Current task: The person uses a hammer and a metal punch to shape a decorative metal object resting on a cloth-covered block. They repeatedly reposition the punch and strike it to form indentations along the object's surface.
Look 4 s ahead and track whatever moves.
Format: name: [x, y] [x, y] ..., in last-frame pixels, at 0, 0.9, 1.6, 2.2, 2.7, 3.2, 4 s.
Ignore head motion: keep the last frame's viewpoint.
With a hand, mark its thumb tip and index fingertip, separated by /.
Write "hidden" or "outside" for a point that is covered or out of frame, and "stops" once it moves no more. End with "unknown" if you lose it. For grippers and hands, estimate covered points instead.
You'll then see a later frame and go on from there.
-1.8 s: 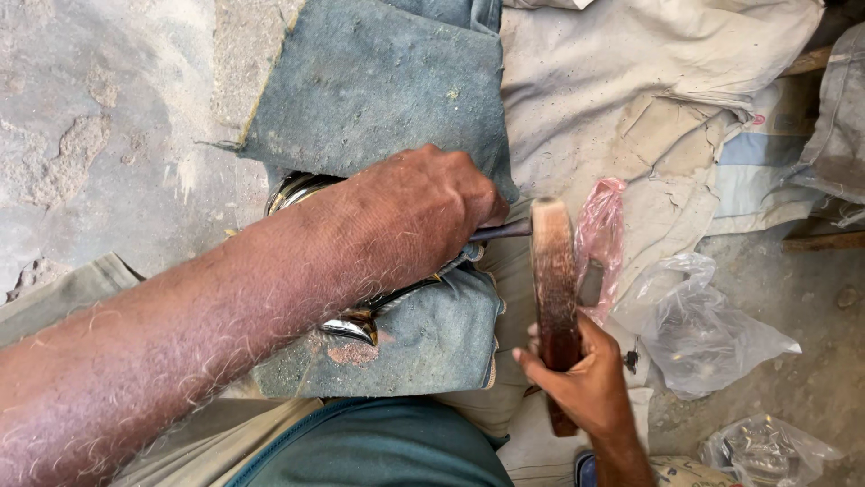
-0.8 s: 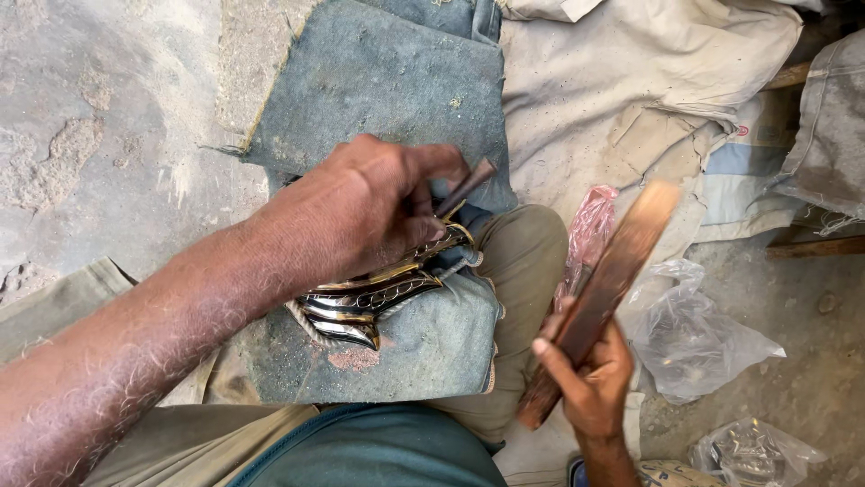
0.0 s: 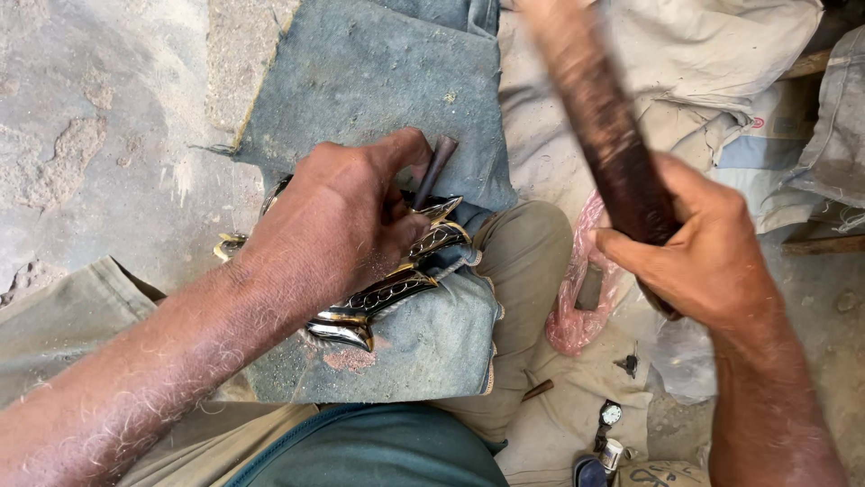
wooden mallet stick: [608, 149] [567, 227] [562, 323] [553, 349] [629, 271] [610, 195] [565, 160]
metal punch: [432, 173] [440, 205] [483, 248] [479, 276] [453, 205] [450, 198] [400, 173]
left hand: [414, 229]/[417, 173] [422, 240]/[444, 201] [441, 233]/[482, 235] [441, 239]/[473, 267] [424, 247]/[466, 189] [416, 241]/[462, 171] [398, 230]/[380, 191]
right hand: [612, 245]/[616, 179] [599, 308]/[618, 280] [523, 371]/[542, 348] [505, 386]/[519, 371] [550, 327]/[578, 297] [583, 289]/[595, 226] [641, 237]/[624, 158]

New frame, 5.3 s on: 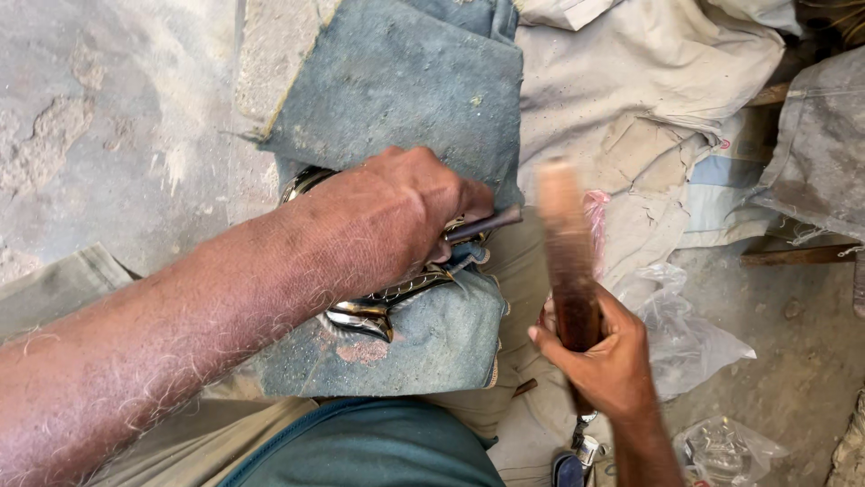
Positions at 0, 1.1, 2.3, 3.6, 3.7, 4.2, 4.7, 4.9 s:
wooden mallet stick: [572, 281] [631, 345] [611, 172] [578, 124] [555, 141] [681, 156] [528, 311] [541, 314]
metal punch: [481, 225] [488, 205] [464, 184] [385, 189] [377, 186] [310, 201] [340, 192] [440, 225]
left hand: [452, 242]/[493, 205] [458, 216]/[498, 191] [432, 223]/[466, 164] [411, 229]/[373, 218] [407, 224]/[366, 217] [363, 253]/[326, 242] [364, 259]/[347, 222] [426, 256]/[450, 233]
right hand: [545, 329]/[560, 306] [545, 359]/[565, 345] [584, 264]/[589, 208] [622, 178]/[596, 108] [616, 163]/[622, 91] [648, 250]/[700, 180] [501, 334]/[512, 302] [505, 353]/[526, 318]

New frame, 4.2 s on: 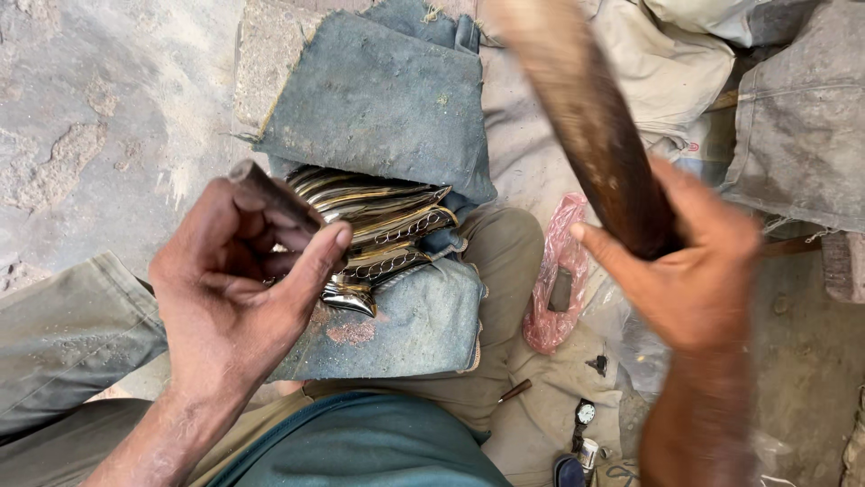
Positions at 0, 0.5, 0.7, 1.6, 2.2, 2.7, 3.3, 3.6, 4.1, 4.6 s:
wooden mallet stick: [599, 135] [509, 309] [521, 311] [508, 346] [531, 330] [523, 343] [501, 356] [504, 339] [507, 329] [534, 309]
metal punch: [277, 196] [309, 193] [400, 216] [437, 257] [450, 213] [457, 250] [455, 274] [405, 148] [353, 185] [462, 218]
left hand: [328, 241]/[294, 233] [334, 252]/[318, 220] [389, 245]/[410, 223] [404, 248]/[439, 252] [414, 232]/[449, 209] [437, 219]/[464, 239] [430, 252]/[433, 265] [379, 185]/[413, 141] [345, 232]/[351, 191] [436, 222]/[465, 213]
right hand: [585, 222]/[618, 154] [484, 334]/[494, 302] [488, 350]/[506, 316] [467, 388]/[489, 366] [494, 350]/[510, 320] [473, 378]/[496, 354] [462, 388]/[482, 373] [474, 349]/[487, 332] [483, 334]/[488, 323] [498, 340]/[513, 305]

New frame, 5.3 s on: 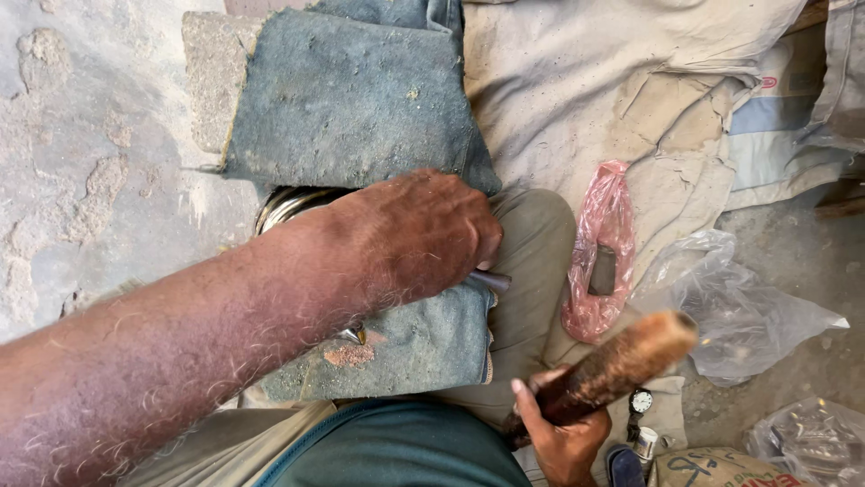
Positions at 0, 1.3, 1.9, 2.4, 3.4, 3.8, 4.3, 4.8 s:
wooden mallet stick: [597, 380] [622, 162] [607, 280] [636, 331] [645, 212] [569, 185] [608, 58] [478, 107]
metal punch: [487, 279] [411, 188] [451, 236] [437, 215] [422, 192] [411, 184] [349, 184] [326, 178]
left hand: [480, 253]/[465, 257] [390, 234]/[412, 178] [420, 226]/[477, 212] [403, 229]/[454, 203] [397, 239]/[440, 168] [383, 213]/[422, 157] [352, 229]/[348, 187] [341, 234]/[312, 197]
right hand: [520, 378]/[535, 375] [597, 255]/[599, 219] [552, 327]/[569, 287] [546, 344]/[570, 318] [590, 286]/[598, 238] [584, 268]/[577, 233] [588, 174]/[595, 133] [603, 160]/[568, 115]

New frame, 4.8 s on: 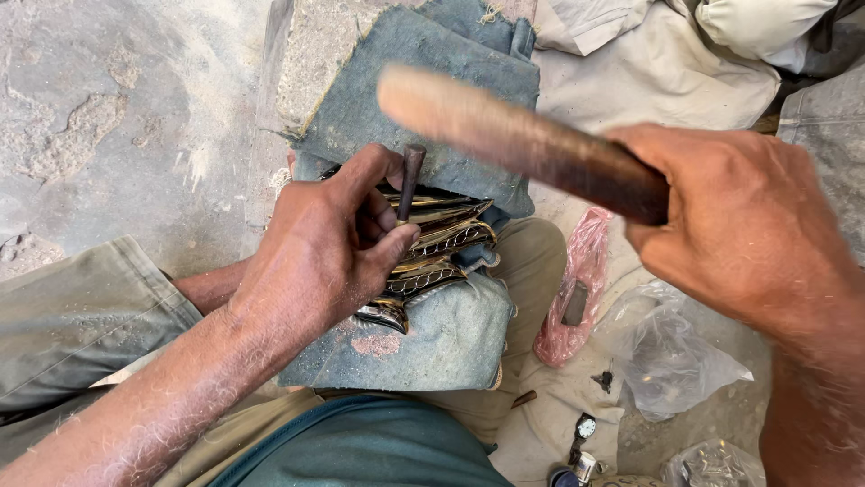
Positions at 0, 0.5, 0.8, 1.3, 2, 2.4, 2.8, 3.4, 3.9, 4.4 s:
wooden mallet stick: [541, 152] [767, 166] [660, 160] [627, 290] [537, 368] [657, 315] [615, 235] [659, 124] [537, 147] [721, 106]
metal punch: [408, 183] [425, 191] [431, 193] [474, 236] [474, 283] [456, 205] [456, 210] [422, 185] [383, 180] [405, 187]
left hand: [409, 236]/[392, 197] [419, 234]/[423, 178] [416, 243]/[430, 191] [443, 239]/[493, 214] [449, 246]/[507, 261] [424, 250]/[468, 197] [432, 252]/[474, 190] [408, 226]/[415, 184] [392, 232]/[364, 202] [393, 235]/[399, 179]
right hand: [638, 215]/[616, 174] [673, 212]/[712, 137] [603, 255]/[613, 230] [559, 357]/[570, 338] [497, 402]/[516, 384] [590, 365]/[617, 321] [594, 304]/[621, 248] [612, 204]/[633, 174] [615, 187]/[565, 130] [655, 192]/[688, 105]

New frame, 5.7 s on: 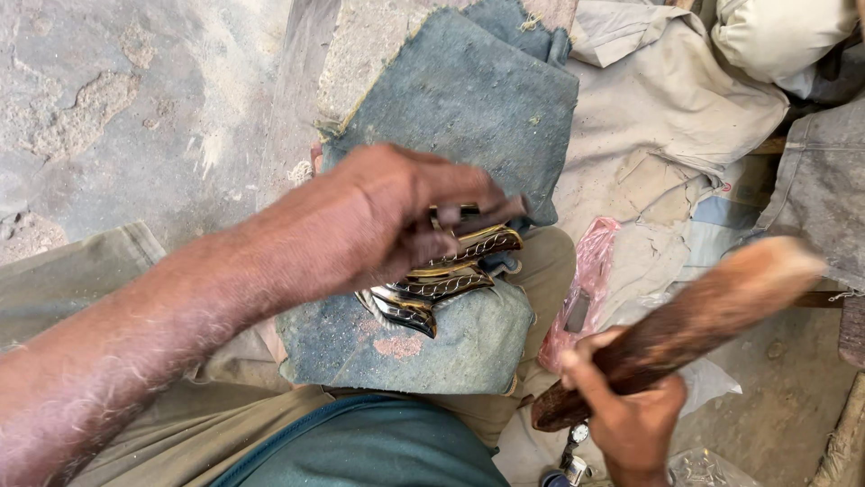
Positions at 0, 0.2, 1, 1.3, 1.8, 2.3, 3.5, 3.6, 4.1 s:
wooden mallet stick: [673, 335] [705, 295] [637, 204] [712, 136] [577, 165] [770, 121] [585, 157] [675, 110] [585, 178]
metal punch: [487, 218] [472, 206] [472, 200] [434, 182] [416, 181] [419, 185] [431, 182] [424, 179] [422, 176]
left hand: [460, 249]/[515, 213] [434, 245]/[483, 192] [439, 243]/[477, 185] [426, 233]/[425, 193] [418, 236]/[399, 196] [420, 235]/[406, 195] [423, 233]/[428, 188] [417, 233]/[418, 189] [413, 230]/[415, 180]
right hand: [574, 353]/[590, 341] [620, 349]/[655, 295] [608, 289]/[627, 235] [638, 207]/[667, 167] [650, 218]/[613, 145] [657, 181]/[691, 134] [632, 245]/[622, 161] [629, 193]/[649, 116] [638, 260]/[622, 177]

